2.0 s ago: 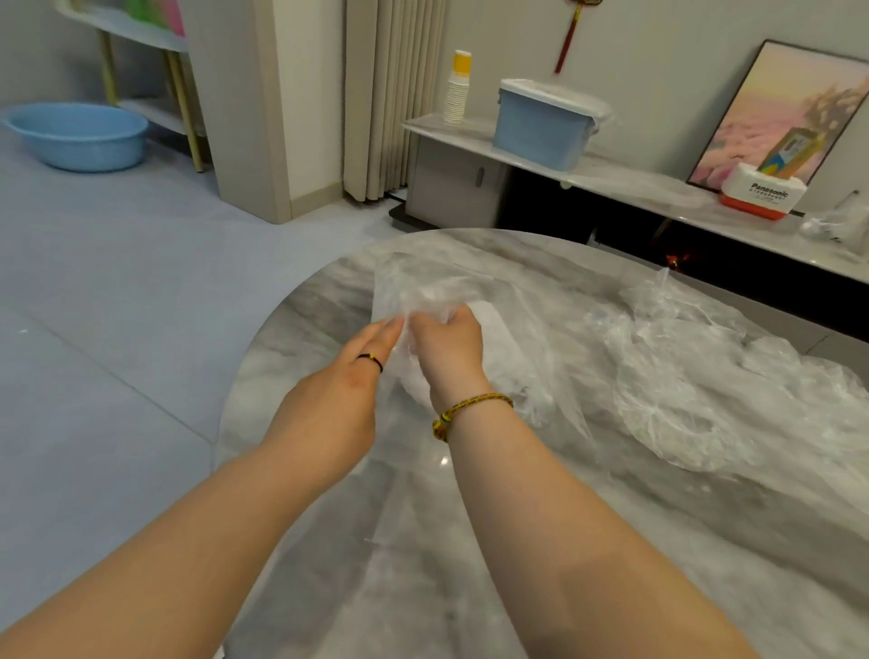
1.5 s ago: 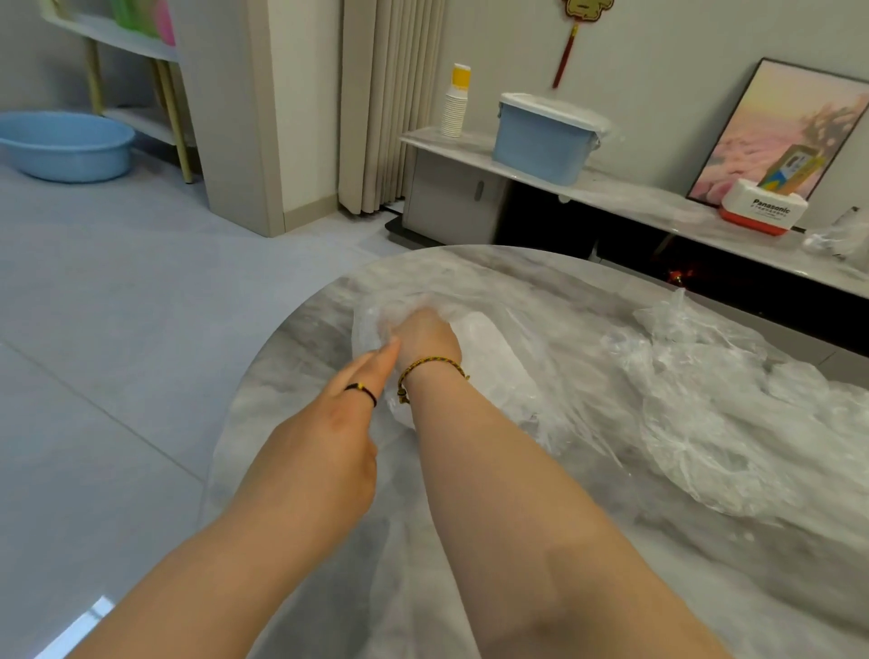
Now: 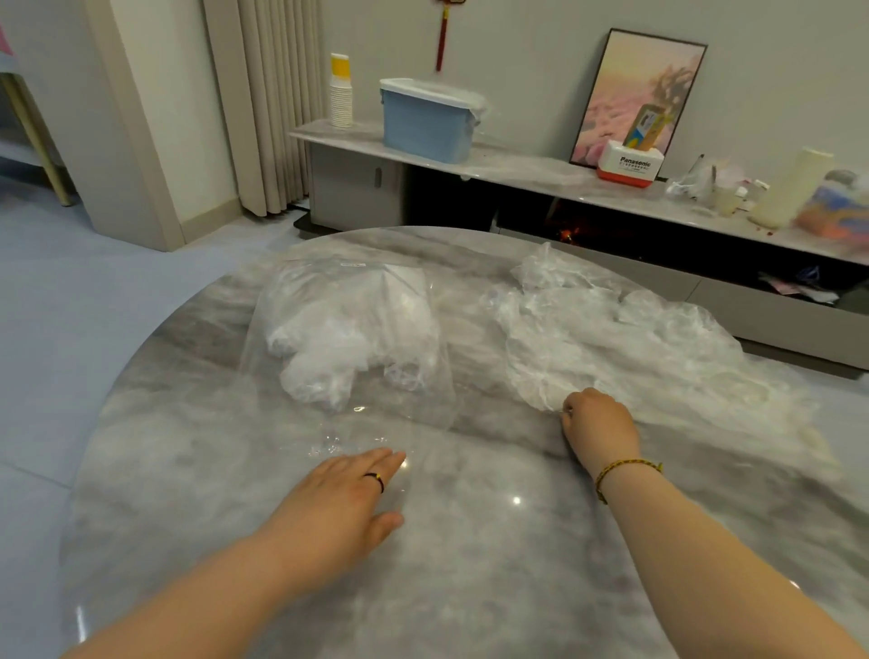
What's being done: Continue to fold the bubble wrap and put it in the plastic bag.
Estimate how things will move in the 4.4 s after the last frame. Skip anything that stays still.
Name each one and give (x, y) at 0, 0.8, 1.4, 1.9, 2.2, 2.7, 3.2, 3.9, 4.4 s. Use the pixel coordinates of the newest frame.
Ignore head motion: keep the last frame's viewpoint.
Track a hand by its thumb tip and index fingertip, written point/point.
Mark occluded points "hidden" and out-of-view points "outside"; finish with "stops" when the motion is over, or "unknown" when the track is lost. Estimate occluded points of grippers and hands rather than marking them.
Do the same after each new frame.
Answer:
clear bubble wrap piece: (550, 378) (526, 582) (504, 595) (504, 596) (491, 573) (503, 580) (502, 572) (512, 567) (498, 595)
left hand: (421, 506)/(418, 424) outside/(505, 633) (440, 647)/outside (457, 577)/(474, 521) (443, 542)/(449, 477) (473, 580)/(480, 545) (506, 634)/(451, 620) outside/(486, 610) (431, 552)/(409, 590)
right hand: (575, 401)/(568, 409) outside (562, 640)/outside outside (550, 631)/outside (563, 581)/(542, 536) outside/(483, 602) (570, 570)/(543, 556) (566, 582)/(568, 593)

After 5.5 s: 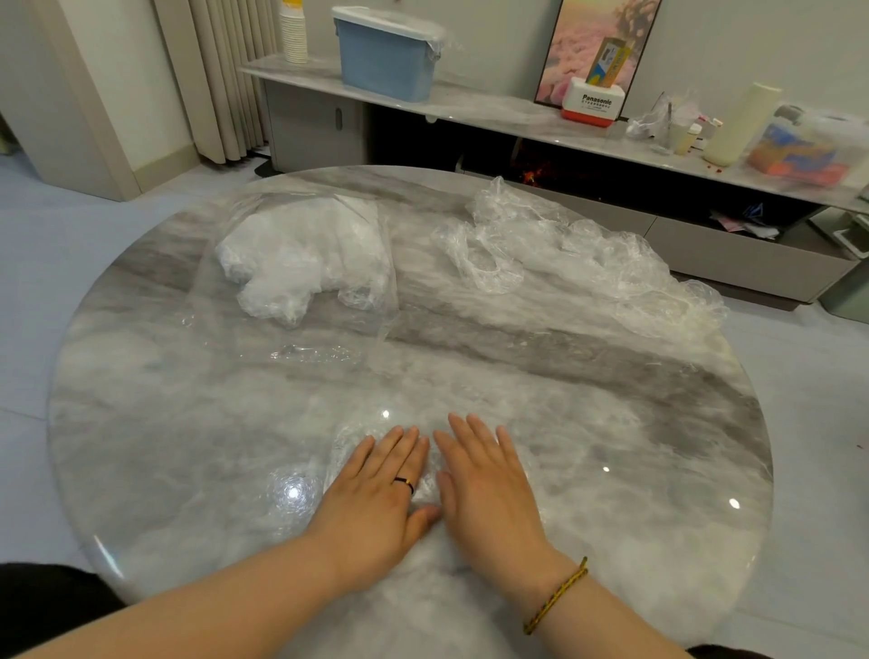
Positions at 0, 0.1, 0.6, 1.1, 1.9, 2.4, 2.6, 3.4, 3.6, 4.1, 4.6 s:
clear bubble wrap piece: (426, 473) (431, 473) (439, 476) (436, 503) (389, 501) (418, 473) (449, 400) (436, 437) (445, 443) (426, 473) (434, 483)
left hand: (432, 486)/(397, 490) (432, 484)/(398, 488) (436, 527)/(436, 416) (439, 479)/(426, 427) (425, 446)/(427, 441) (422, 421)/(418, 424) (419, 404)/(404, 416) (426, 481)/(409, 490) (418, 446)/(402, 467) (424, 459)/(406, 429) (422, 504)/(420, 456)
right hand: (442, 475)/(433, 464) (441, 478)/(442, 464) (442, 452)/(466, 401) (494, 438)/(489, 444) (446, 464)/(450, 477) (432, 453)/(439, 460) (450, 427)/(453, 432) (433, 458)/(474, 490) (452, 446)/(485, 475) (443, 433)/(459, 480) (438, 451)/(454, 393)

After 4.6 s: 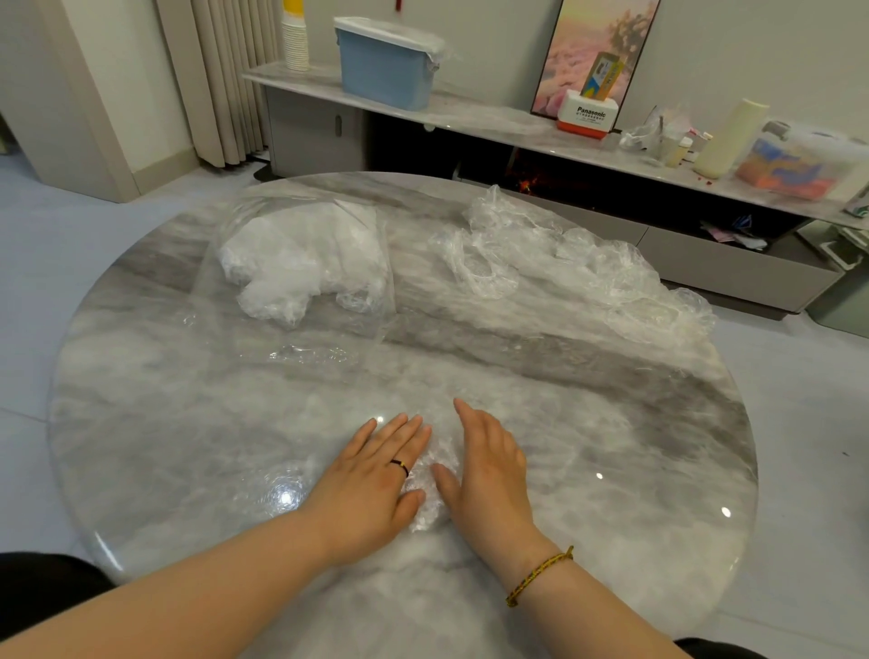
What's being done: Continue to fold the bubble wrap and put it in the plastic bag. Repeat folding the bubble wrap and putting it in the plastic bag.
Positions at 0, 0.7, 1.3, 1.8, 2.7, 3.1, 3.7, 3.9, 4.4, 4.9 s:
clear plastic bag: (296, 274) (296, 274) (296, 274) (296, 274) (279, 254) (280, 258) (281, 256) (267, 254) (272, 267) (272, 267)
clear bubble wrap piece: (429, 482) (432, 477) (440, 441) (439, 445) (261, 259) (224, 228) (222, 224) hidden hidden hidden
left hand: (417, 502)/(416, 456) (427, 499)/(430, 407) (456, 470)/(441, 450) (390, 403)/(386, 392) (171, 310)/(186, 234) (176, 308)/(196, 228) (167, 303)/(173, 228) (186, 299)/(183, 236) (278, 335)/(303, 335) (351, 381)/(349, 394)
right hand: (433, 451)/(449, 394) (426, 487)/(417, 428) (449, 417)/(454, 433) (447, 431)/(435, 430) (264, 271)/(255, 267) (232, 238)/(211, 241) (220, 250)/(242, 226) (227, 268)/(233, 232) (369, 297)/(354, 306) (487, 316)/(469, 298)

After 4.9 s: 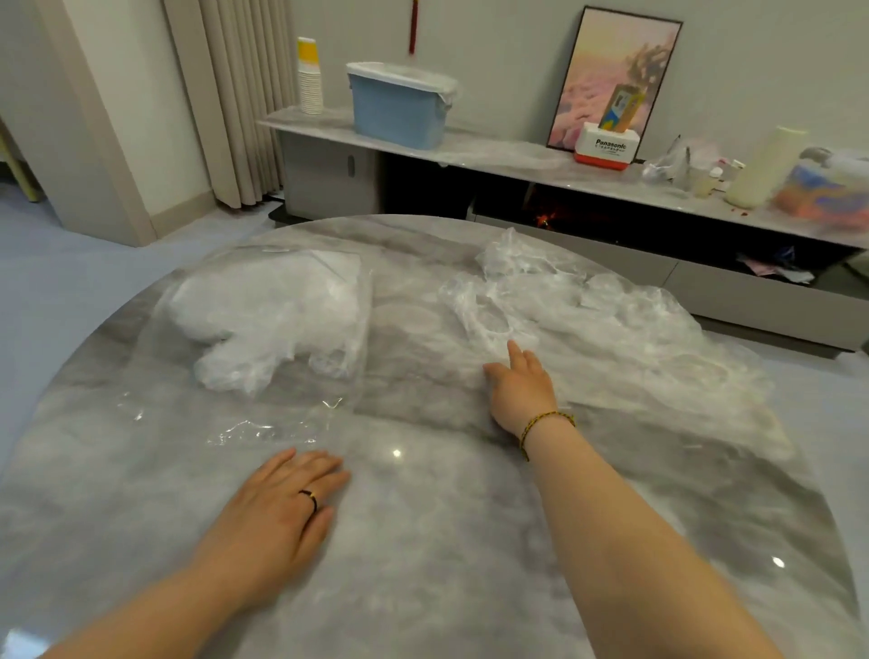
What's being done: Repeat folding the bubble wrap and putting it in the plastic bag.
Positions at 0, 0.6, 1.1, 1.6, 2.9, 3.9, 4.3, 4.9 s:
clear bubble wrap piece: (489, 318) (485, 336) (449, 487) (438, 485) (444, 504) (456, 502) (464, 511) (474, 530)
left hand: (339, 483)/(342, 485) (334, 477)/(340, 477) (386, 620)/(428, 540) (355, 549)/(342, 575) (359, 520)/(365, 535) outside/(461, 508) (434, 652)/(458, 507) (426, 625)/(421, 608)
right hand: (503, 383)/(482, 360) (488, 396)/(474, 376) outside (477, 585)/(452, 525) (513, 519)/(522, 555) (442, 565)/(451, 581) (503, 514)/(509, 527) (558, 502)/(557, 530)

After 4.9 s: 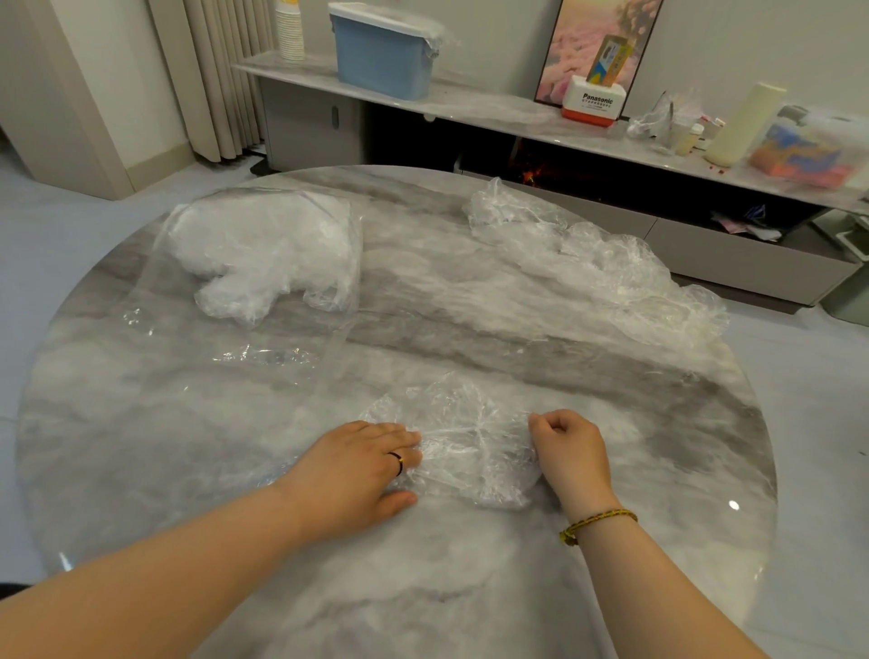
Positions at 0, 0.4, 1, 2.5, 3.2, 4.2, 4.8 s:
clear bubble wrap piece: (459, 442) (436, 437) (439, 427) (422, 448) (431, 451) (433, 473) (422, 460)
left hand: (419, 500)/(413, 496) (414, 501)/(411, 494) (392, 483)/(417, 451) (416, 497)/(430, 406) (442, 472)/(427, 405) (437, 480)/(422, 473) (433, 434)/(431, 438)
right hand: (532, 411)/(530, 432) (466, 438)/(464, 420) (475, 437)/(464, 440) (441, 436)/(445, 439) (436, 435)/(460, 389) (474, 397)/(479, 392) (439, 431)/(429, 440)

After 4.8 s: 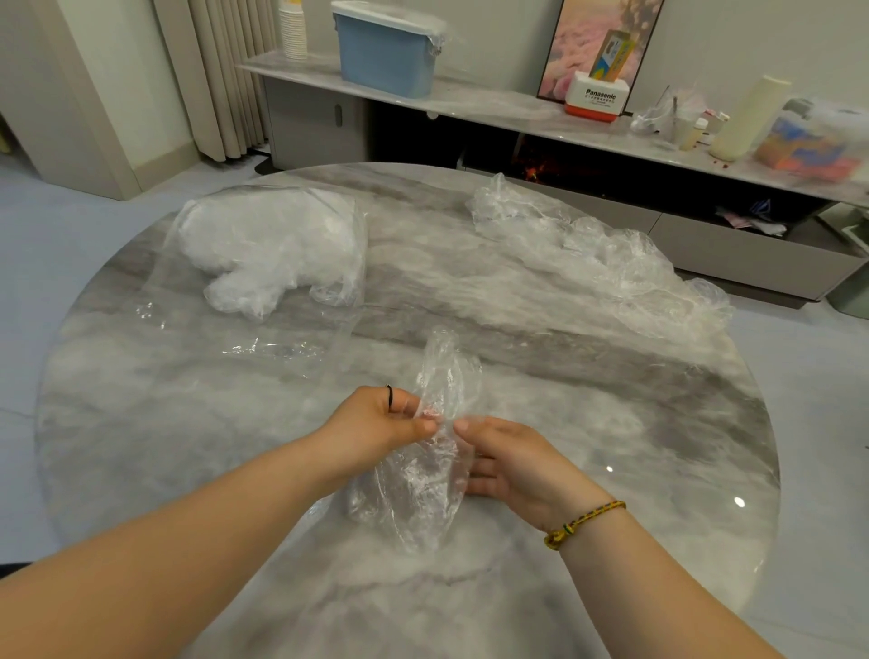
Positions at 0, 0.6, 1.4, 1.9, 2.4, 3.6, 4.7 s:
clear bubble wrap piece: (428, 448) (438, 425) (401, 479) (410, 473) (407, 432) (412, 446) (400, 434)
left hand: (438, 424)/(436, 427) (440, 423)/(445, 400) (378, 467)/(417, 450) (405, 567)/(413, 439) (399, 446)/(408, 469) (399, 458)/(392, 399) (378, 465)/(408, 402)
right hand: (444, 420)/(434, 429) (444, 428)/(446, 415) (437, 481)/(421, 480) (440, 441)/(431, 448) (443, 440)/(443, 451) (442, 449)/(429, 398) (424, 462)/(413, 467)

